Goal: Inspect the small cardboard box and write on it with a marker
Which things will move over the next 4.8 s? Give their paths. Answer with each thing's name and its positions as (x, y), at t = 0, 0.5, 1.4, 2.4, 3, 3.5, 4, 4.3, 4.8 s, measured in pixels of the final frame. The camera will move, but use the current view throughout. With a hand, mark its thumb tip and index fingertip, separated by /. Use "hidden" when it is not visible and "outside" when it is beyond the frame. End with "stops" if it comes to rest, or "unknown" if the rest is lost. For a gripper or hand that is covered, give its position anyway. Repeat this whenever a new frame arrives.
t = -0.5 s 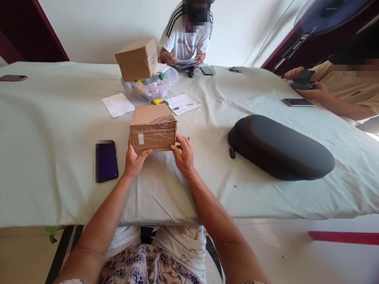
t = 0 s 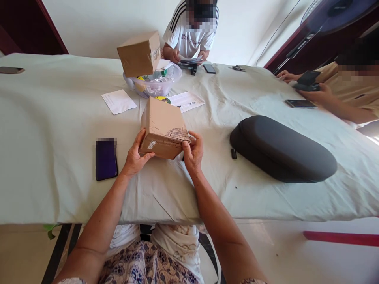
small cardboard box with scribbled corner: (164, 129) (150, 126) (162, 128) (147, 126) (161, 132) (160, 132) (158, 133) stops
left hand: (155, 154)/(144, 129) (142, 145)/(135, 131) (155, 152)/(154, 149) (127, 140)/(129, 138) (143, 141)/(128, 135) (145, 142)/(129, 131) (138, 140)/(133, 129) (135, 138)/(135, 132) (124, 133)/(134, 132)
right hand: (185, 141)/(186, 133) (169, 146)/(166, 145) (166, 151)/(179, 138) (164, 151)/(164, 141) (163, 155)/(160, 150) (152, 163)/(150, 160) (184, 140)/(184, 137) (194, 136)/(191, 134) (191, 139)/(185, 136)

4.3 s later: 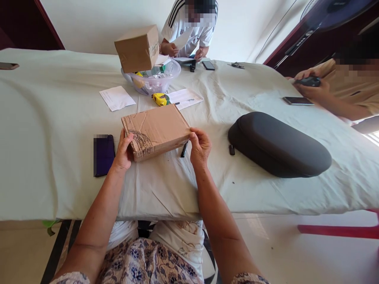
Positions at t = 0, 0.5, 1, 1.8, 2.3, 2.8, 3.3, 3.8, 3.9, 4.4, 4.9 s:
small cardboard box with scribbled corner: (156, 132) (155, 131) (155, 126) (160, 128) (157, 127) (156, 134) (144, 132) (158, 130) (158, 130) (155, 127) (154, 124)
left hand: (133, 134)/(134, 129) (122, 129)/(132, 128) (119, 131)/(134, 125) (159, 151)/(133, 129) (152, 145)/(127, 128) (126, 136)/(128, 129) (113, 134)/(118, 130) (135, 137)/(126, 125) (135, 136)/(128, 128) (133, 135)/(130, 128) (144, 139)/(123, 126)
right hand: (192, 132)/(189, 130) (189, 135)/(183, 132) (191, 134)/(187, 130) (163, 143)/(189, 129) (180, 136)/(186, 130) (187, 135)/(187, 130) (171, 140)/(174, 141) (187, 134)/(186, 143) (188, 134)/(187, 143) (181, 136)/(181, 133) (164, 144)/(180, 126)

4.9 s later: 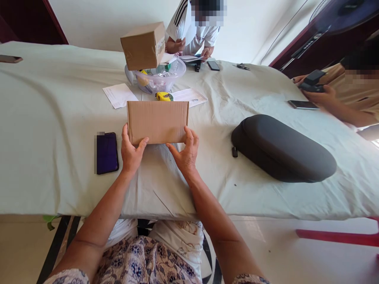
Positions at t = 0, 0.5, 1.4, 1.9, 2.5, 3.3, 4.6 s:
left hand: (147, 138)/(127, 124) (156, 145)/(127, 123) (134, 132)/(125, 126) (123, 129)/(122, 131) (133, 132)/(128, 127) (151, 140)/(131, 131) (156, 144)/(149, 129)
right hand: (167, 143)/(184, 126) (170, 142)/(185, 126) (188, 137)/(186, 129) (182, 144)/(187, 126) (182, 142)/(190, 123) (173, 140)/(195, 124) (165, 149)/(158, 139)

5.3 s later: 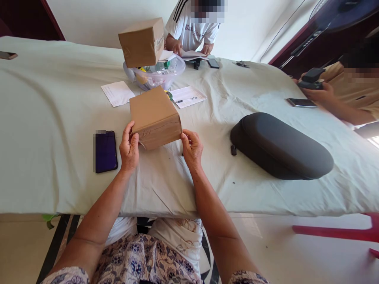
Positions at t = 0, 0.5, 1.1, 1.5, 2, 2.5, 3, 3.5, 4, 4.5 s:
small cardboard box with scribbled corner: (155, 118) (161, 119) (164, 118) (160, 115) (154, 115) (155, 114) (155, 114) (162, 115) (160, 116) (152, 114)
left hand: (136, 134)/(133, 122) (133, 133)/(133, 126) (139, 135)/(137, 129) (137, 133)/(134, 130) (150, 139)/(130, 124) unknown
right hand: (182, 133)/(179, 132) (185, 140)/(190, 122) (171, 142)/(192, 120) (156, 149)/(174, 124) (157, 149)/(162, 129) (159, 149)/(157, 136) (194, 131)/(194, 122) (170, 137)/(200, 121) (163, 140)/(197, 124) (183, 133)/(184, 127)

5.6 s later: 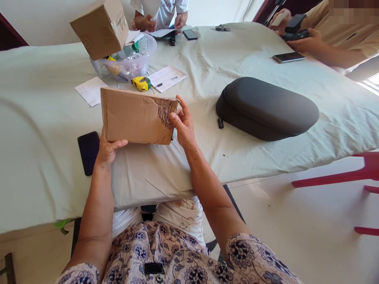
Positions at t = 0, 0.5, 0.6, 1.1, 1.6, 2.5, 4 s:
small cardboard box with scribbled corner: (139, 117) (142, 116) (142, 117) (135, 123) (130, 118) (130, 115) (130, 114)
left hand: (126, 141)/(116, 122) (128, 144)/(115, 119) (128, 145)/(115, 120) (107, 132)/(109, 122) (143, 129)/(131, 107) (155, 118)/(150, 106) (145, 125)/(141, 110)
right hand: (171, 114)/(174, 97) (173, 112)/(175, 100) (171, 113)/(174, 99) (163, 117)/(167, 108) (153, 124)/(157, 110) (155, 120)/(158, 113) (159, 133)/(160, 134)

